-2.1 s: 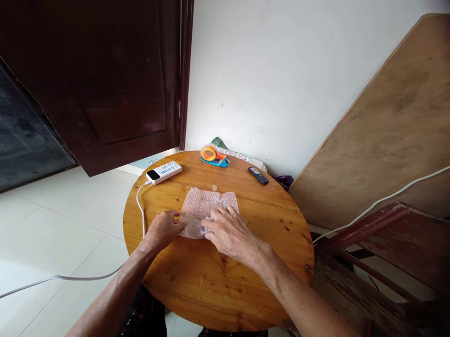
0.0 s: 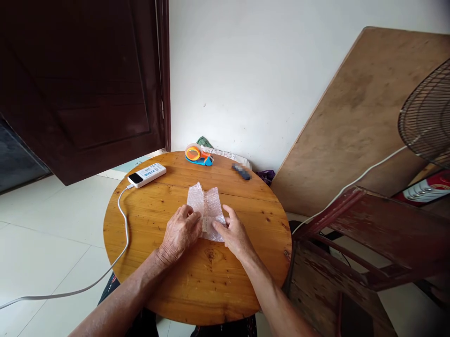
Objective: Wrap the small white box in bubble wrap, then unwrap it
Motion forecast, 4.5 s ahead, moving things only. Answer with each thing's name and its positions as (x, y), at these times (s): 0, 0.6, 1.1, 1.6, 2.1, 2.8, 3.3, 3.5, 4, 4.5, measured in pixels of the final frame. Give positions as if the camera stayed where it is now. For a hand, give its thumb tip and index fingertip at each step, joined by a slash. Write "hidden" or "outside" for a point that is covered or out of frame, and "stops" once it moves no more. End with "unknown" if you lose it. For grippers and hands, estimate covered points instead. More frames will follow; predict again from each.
left hand: (198, 219)/(199, 220) (202, 222)/(203, 223) (199, 224)/(201, 211) (197, 230)/(202, 210) (199, 228)/(201, 213) (200, 231)/(207, 215) stops
right hand: (215, 221)/(221, 205) (206, 216)/(208, 205) (209, 226)/(203, 209) (209, 237)/(199, 206) (221, 218)/(216, 203) (210, 211)/(202, 199) (210, 206)/(213, 196) (205, 202)/(207, 196) (203, 203)/(205, 201) (203, 200)/(206, 200)

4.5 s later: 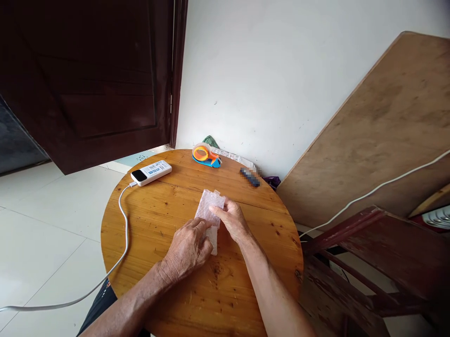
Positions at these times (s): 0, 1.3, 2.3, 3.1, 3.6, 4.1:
pink bubble wrap sheet: (210, 215) (206, 248) (208, 229) (207, 229) stops
small white box: hidden (206, 248) (208, 232) (207, 230) stops
left hand: (203, 240)/(215, 226) (202, 249)/(208, 232) (208, 235)/(210, 218) (207, 225)/(202, 202) (207, 223)/(203, 201) (197, 228)/(202, 214)
right hand: (211, 206)/(213, 206) (210, 253)/(205, 246) (209, 222)/(206, 216) (211, 214)/(206, 216) stops

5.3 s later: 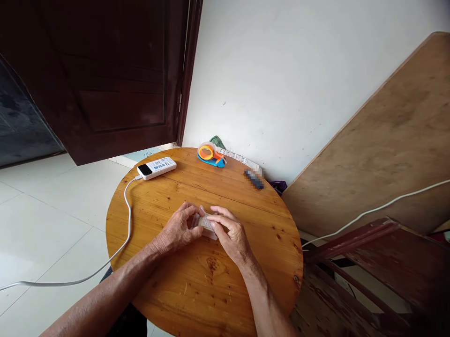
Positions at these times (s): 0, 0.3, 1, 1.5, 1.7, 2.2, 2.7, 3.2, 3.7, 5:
left hand: (199, 228)/(205, 216) (199, 228)/(204, 216) (198, 227)/(203, 216) (196, 229)/(204, 217) (191, 224)/(199, 207) (195, 223)/(200, 200) (194, 225)/(201, 202) (196, 225)/(200, 204) (197, 231)/(205, 207) (207, 239)/(209, 205)
right hand: (215, 221)/(206, 219) (217, 224)/(206, 223) (219, 216)/(214, 217) (220, 218)/(215, 210) (218, 224)/(213, 214) (212, 229)/(209, 216) (214, 220)/(212, 221) (213, 229)/(211, 222) (217, 220)/(215, 224) (214, 219)/(212, 214)

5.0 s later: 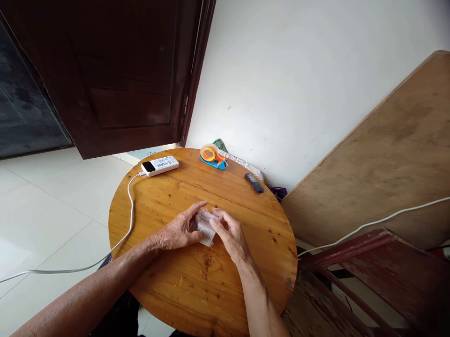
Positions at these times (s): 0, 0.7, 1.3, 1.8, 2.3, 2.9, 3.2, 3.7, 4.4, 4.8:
pink bubble wrap sheet: (205, 227) (202, 239) (199, 243) (205, 226) (205, 226) (201, 215) (200, 215) (203, 217) (200, 235) (198, 235)
small white box: (205, 230) hidden hidden (192, 238) (193, 238) (196, 231) (198, 229) (199, 226) (199, 226) (213, 226)
left hand: (204, 236)/(208, 203) (202, 229)/(210, 216) (199, 231)/(215, 214) (196, 208)/(196, 199) (188, 210)/(187, 211) (185, 201)/(179, 203) (183, 200)/(181, 197) (189, 202)/(187, 197) (184, 238)/(192, 222) (191, 264)/(197, 220)
right hand: (213, 217)/(211, 213) (232, 209)/(233, 209) (215, 214)/(214, 220) (231, 209)/(228, 213) (235, 208)/(232, 213) (231, 209)/(233, 203) (224, 216)/(228, 204) (231, 209)/(226, 203) (213, 244)/(209, 239) (216, 231)/(217, 215)

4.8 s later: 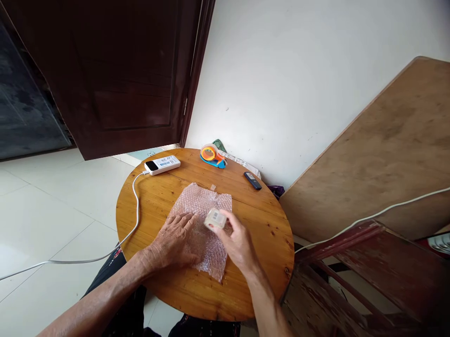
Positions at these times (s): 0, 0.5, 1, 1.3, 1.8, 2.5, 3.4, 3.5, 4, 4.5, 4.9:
small white box: (215, 221) (251, 225) (252, 224) (252, 224) (252, 224) (252, 224) (251, 225) (252, 226) (197, 218) (226, 226) (192, 226)
left hand: (195, 258)/(200, 217) (200, 256)/(201, 221) (202, 230)/(206, 209) (202, 242)/(205, 217) (202, 246)/(204, 216) (200, 246)/(203, 215) (216, 269)/(216, 236) (216, 269)/(216, 237) (213, 268)/(220, 232) (214, 270)/(219, 234) (225, 251)/(226, 229)
right hand: (218, 225)/(218, 210) (252, 228)/(256, 216) (217, 215)/(205, 205) (210, 218)/(207, 206) (213, 216)/(214, 208) (218, 217)/(218, 209) (250, 228)/(253, 213) (253, 231)/(255, 219) (197, 225)/(200, 212) (224, 230)/(226, 223) (191, 233)/(191, 220)

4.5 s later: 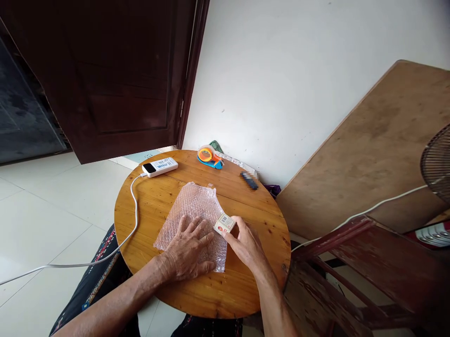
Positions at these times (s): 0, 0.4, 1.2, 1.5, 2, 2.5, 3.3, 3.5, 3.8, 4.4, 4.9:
pink bubble wrap sheet: (195, 226) (195, 226) (194, 227) (198, 230) (199, 230) (200, 229) (205, 210) (205, 210) (204, 211) (206, 214) (204, 210)
small white box: (224, 225) (190, 226) (207, 214) (200, 220) (202, 220) (203, 220) (204, 219) (204, 219) (204, 219) (204, 219) hidden
left hand: (214, 269)/(217, 233) (224, 250)/(224, 229) (204, 251)/(207, 226) (184, 246)/(191, 219) (183, 248)/(190, 224) (178, 249)/(181, 255) (198, 212)/(197, 207) (199, 216)/(196, 212) (200, 214)/(197, 216) stops
right hand: (223, 229)/(224, 222) (190, 233)/(190, 220) (209, 215)/(210, 208) (201, 226)/(202, 212) (203, 229)/(202, 214) (205, 228)/(203, 214) (212, 219)/(212, 220) (212, 218)/(213, 222) (214, 214)/(215, 223) (214, 215)/(217, 223) (207, 222)/(198, 220)

